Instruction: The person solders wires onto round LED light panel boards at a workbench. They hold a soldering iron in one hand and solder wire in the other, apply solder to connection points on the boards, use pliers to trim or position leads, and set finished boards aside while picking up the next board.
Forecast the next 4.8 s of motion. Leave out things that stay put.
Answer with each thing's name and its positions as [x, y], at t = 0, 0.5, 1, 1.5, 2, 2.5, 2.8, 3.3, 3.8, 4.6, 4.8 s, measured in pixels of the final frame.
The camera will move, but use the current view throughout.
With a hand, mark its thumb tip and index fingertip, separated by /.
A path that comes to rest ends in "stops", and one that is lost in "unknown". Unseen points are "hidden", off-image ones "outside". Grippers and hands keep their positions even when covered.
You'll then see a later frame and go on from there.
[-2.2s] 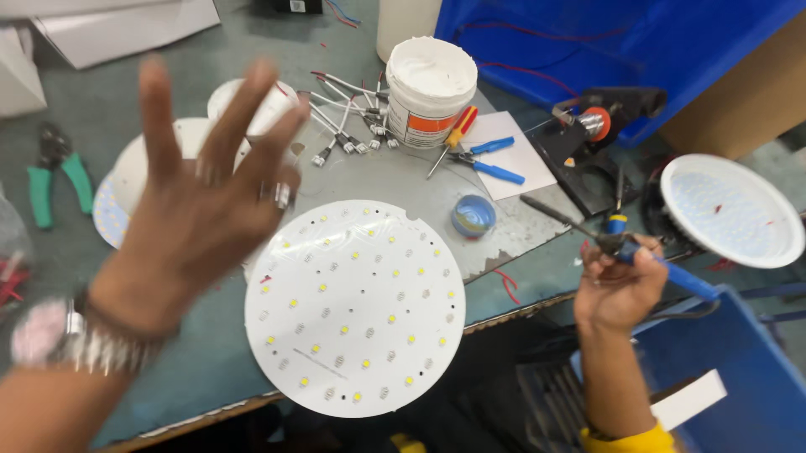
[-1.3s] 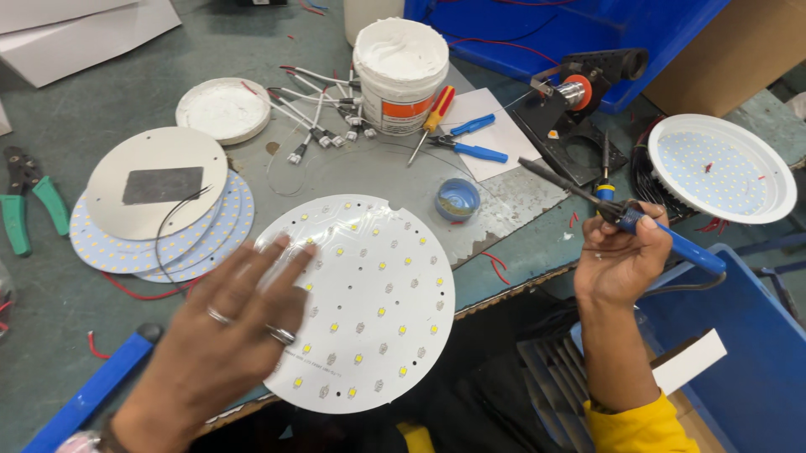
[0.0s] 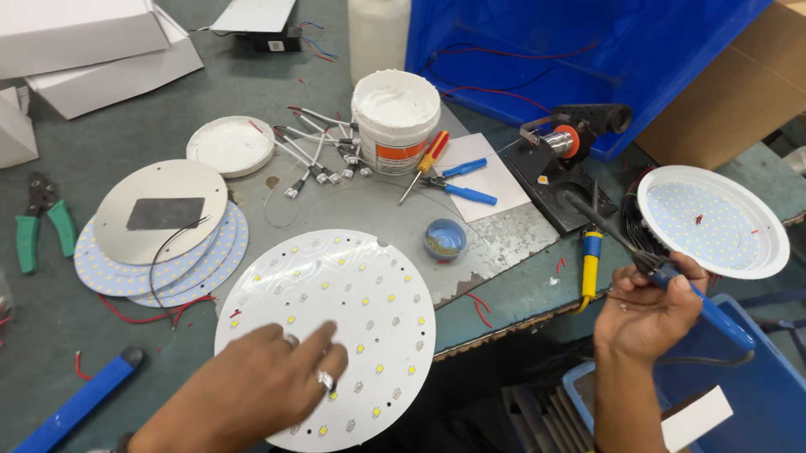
blue soldering iron: [670, 279] [644, 273] [621, 267] [544, 285] [454, 315] [406, 339] [391, 340] [385, 337] stops
left hand: [305, 382]/[331, 350] [315, 193]/[323, 150] [270, 412]/[295, 389] [246, 412]/[231, 406] [256, 418]/[238, 413] [260, 421]/[243, 418] [263, 421]/[246, 416] [264, 414]/[249, 409] stops
right hand: [679, 287]/[674, 273] [657, 280]/[653, 254] [634, 277]/[626, 262] [554, 290]/[556, 274] [459, 312]/[463, 303] [400, 343]/[409, 321] [384, 348]/[390, 321] [378, 345]/[384, 321] [369, 354]/[368, 324] stops

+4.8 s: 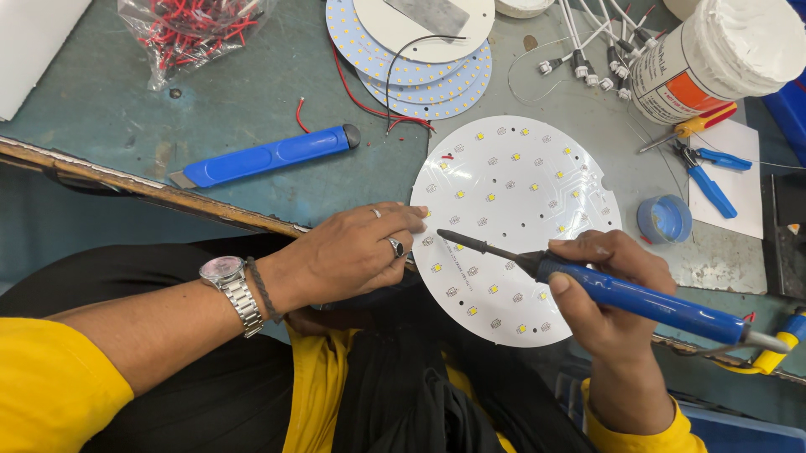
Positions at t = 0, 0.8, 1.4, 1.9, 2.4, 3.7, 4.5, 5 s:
blue soldering iron: [564, 273] [549, 280] [548, 281] [568, 279] [583, 249] [542, 308] [558, 288] [544, 293]
left hand: [403, 259]/[395, 247] [402, 259]/[396, 246] [403, 259]/[398, 246] [401, 270]/[389, 261] [414, 252]/[412, 236] [404, 271]/[405, 248] stops
right hand: [553, 276]/[562, 248] [535, 287]/[542, 261] [535, 289]/[544, 264] [562, 287]/[579, 262] [563, 248]/[580, 236] [523, 303]/[541, 288] [544, 285]/[560, 269] [527, 290]/[547, 273]

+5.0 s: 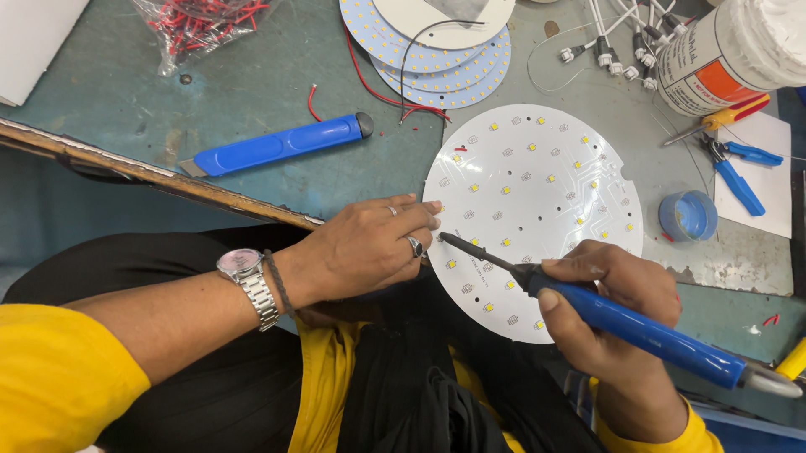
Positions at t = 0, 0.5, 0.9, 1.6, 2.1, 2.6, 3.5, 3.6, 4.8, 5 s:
blue soldering iron: [560, 291] [562, 286] [580, 279] [555, 298] [581, 287] [572, 285] [676, 284] [728, 285] [569, 261] [569, 262]
right hand: [543, 287]/[564, 269] [543, 281]/[562, 264] [567, 280]/[584, 265] [538, 293]/[560, 282] [564, 283]/[582, 261] [556, 282]/[573, 267] [681, 285]/[688, 284] [741, 289]/[744, 284] [554, 257]/[567, 243] [550, 258]/[564, 247]

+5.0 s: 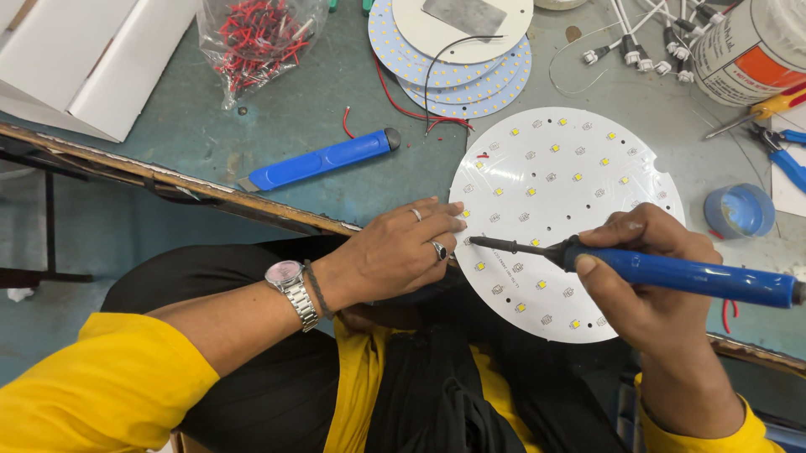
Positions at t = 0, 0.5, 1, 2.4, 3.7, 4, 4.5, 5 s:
blue soldering iron: [602, 260] [619, 240] [631, 235] [711, 250] outside outside outside outside
left hand: [444, 259]/[448, 242] [443, 265]/[451, 239] [444, 265]/[446, 240] [444, 261]/[438, 246] [407, 241]/[405, 235] [405, 239]/[402, 233] [417, 246]/[413, 240] [418, 244]/[415, 234]
right hand: [582, 256]/[596, 245] [605, 238]/[613, 232] [617, 232]/[631, 225] [710, 251]/[719, 246] outside outside outside outside

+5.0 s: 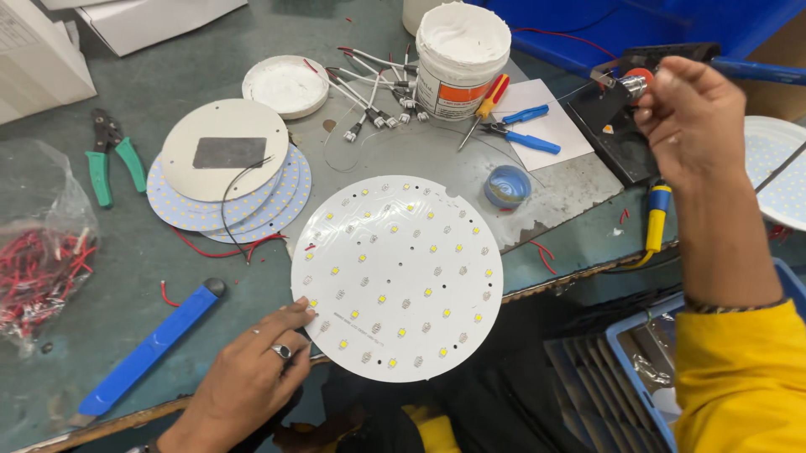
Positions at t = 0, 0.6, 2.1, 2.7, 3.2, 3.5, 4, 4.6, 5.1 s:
blue-handled cutting pliers: [518, 128] [507, 126] hidden [373, 292] [361, 296] [362, 296] [366, 275] [415, 141] [423, 146]
left hand: [305, 352]/[296, 346] [311, 354]/[302, 351] [360, 318]/[346, 303] [342, 345]/[331, 334] [347, 347]/[337, 328] [348, 348]/[337, 331] [340, 342]/[331, 330] [320, 345]/[314, 333] [316, 326]/[310, 320]
right hand: [668, 76]/[668, 72] [522, 145]/[518, 104] unknown

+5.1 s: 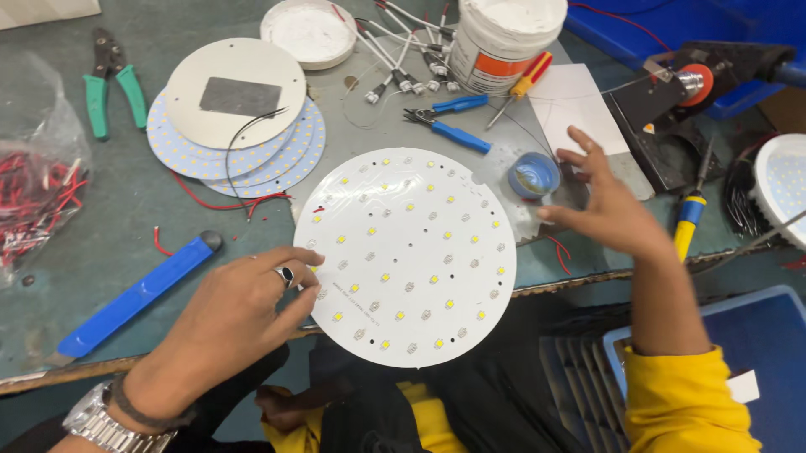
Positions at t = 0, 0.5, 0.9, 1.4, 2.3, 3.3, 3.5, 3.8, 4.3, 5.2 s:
small blue flux cup: [533, 175] [465, 236] [432, 253] [430, 252] [419, 260] [430, 259] [432, 267] [431, 278] [440, 274] [472, 241]
left hand: [313, 294]/[308, 287] [387, 270]/[377, 271] [382, 260]/[368, 263] [389, 273]/[376, 271] [374, 297]/[370, 292] [394, 293]/[383, 289] [382, 279]/[375, 282] [379, 273]/[372, 283] [374, 279]/[368, 283] [375, 278]/[361, 274]
right hand: [540, 214]/[572, 128] [461, 264]/[515, 176] [428, 283]/[476, 191] [427, 284]/[473, 190] [418, 289]/[457, 210] [425, 290]/[469, 206] [426, 300]/[478, 204] [431, 316]/[476, 197] [440, 313]/[483, 191] [472, 280]/[525, 167]

